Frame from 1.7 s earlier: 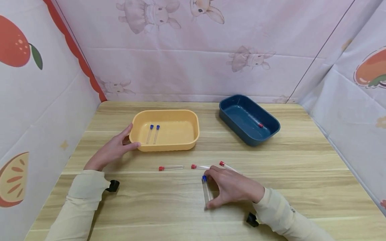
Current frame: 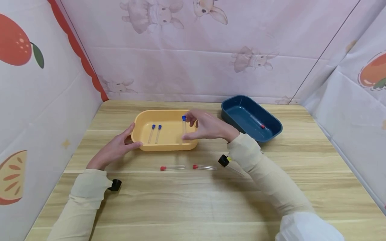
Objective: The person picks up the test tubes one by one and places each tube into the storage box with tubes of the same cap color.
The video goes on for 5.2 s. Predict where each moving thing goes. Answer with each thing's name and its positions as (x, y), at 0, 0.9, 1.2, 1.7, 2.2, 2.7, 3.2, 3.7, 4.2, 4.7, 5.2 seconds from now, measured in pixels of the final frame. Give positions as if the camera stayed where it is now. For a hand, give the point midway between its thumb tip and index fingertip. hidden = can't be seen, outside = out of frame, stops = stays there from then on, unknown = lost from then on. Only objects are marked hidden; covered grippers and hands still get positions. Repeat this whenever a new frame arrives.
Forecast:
blue-capped test tube: (184, 127) (170, 127) (168, 129) (166, 132) stops
right hand: (181, 129) (168, 128) (165, 131) (164, 133) (163, 132) (165, 127) (173, 121) (188, 119) (207, 120) (229, 123) (254, 121)

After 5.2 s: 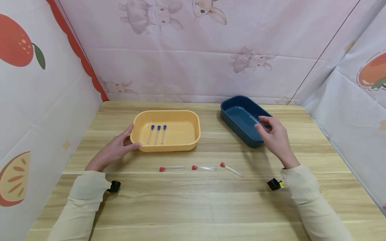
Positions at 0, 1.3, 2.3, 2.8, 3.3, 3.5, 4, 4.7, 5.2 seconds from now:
dark blue storage box: (250, 121) (250, 122) (248, 123) (246, 125) (244, 127) (243, 128) (241, 131) stops
left hand: (135, 132) (135, 132) (135, 132) (135, 133) (135, 133) (134, 133) (133, 135) (134, 138) (153, 155)
right hand: (253, 122) (267, 135) (266, 134) (268, 133) stops

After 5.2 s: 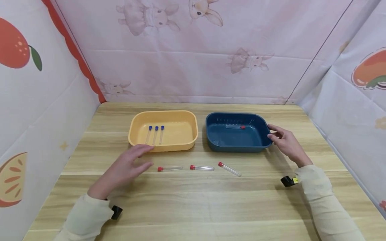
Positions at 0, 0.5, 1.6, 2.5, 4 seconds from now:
left hand: (151, 155) (165, 164) (174, 167) (175, 168) (173, 172)
right hand: (264, 129) (263, 135) stops

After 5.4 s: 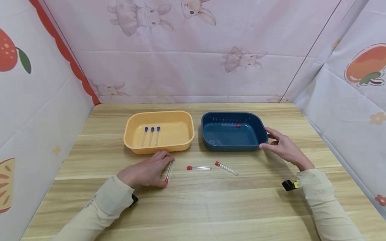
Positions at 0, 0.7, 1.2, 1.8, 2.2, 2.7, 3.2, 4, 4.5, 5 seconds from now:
red-capped test tube: (169, 172) (175, 168) (185, 160) (203, 138) (215, 130) (224, 128) (228, 132) (227, 135) stops
left hand: (169, 171) (175, 168) (185, 161) (202, 138) (214, 130) (223, 128) (227, 132) (227, 134) (227, 133) (227, 130)

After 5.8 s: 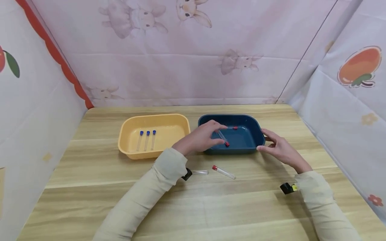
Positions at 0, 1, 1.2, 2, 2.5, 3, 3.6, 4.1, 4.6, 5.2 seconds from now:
red-capped test tube: (197, 172) (197, 172) (197, 172) (197, 173) (197, 172) (193, 171) (194, 171) (194, 172) (197, 173) (209, 154)
left hand: (223, 135) (200, 160) (197, 165) (193, 174) (193, 174) (193, 167) (195, 169) (194, 172) (196, 174) (208, 155)

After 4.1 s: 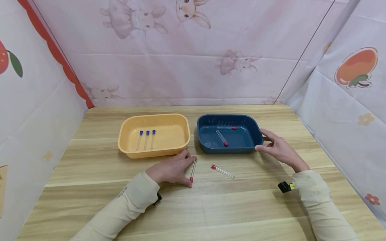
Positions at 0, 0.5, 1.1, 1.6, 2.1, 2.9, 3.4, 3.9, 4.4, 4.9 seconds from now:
red-capped test tube: (193, 171) (196, 171) (207, 153) (216, 136) (220, 133) (218, 135) (220, 138) hidden hidden hidden
left hand: (193, 171) (195, 173) (206, 154) (216, 137) (218, 134) (217, 136) (218, 141) (219, 141) (221, 139) (221, 138)

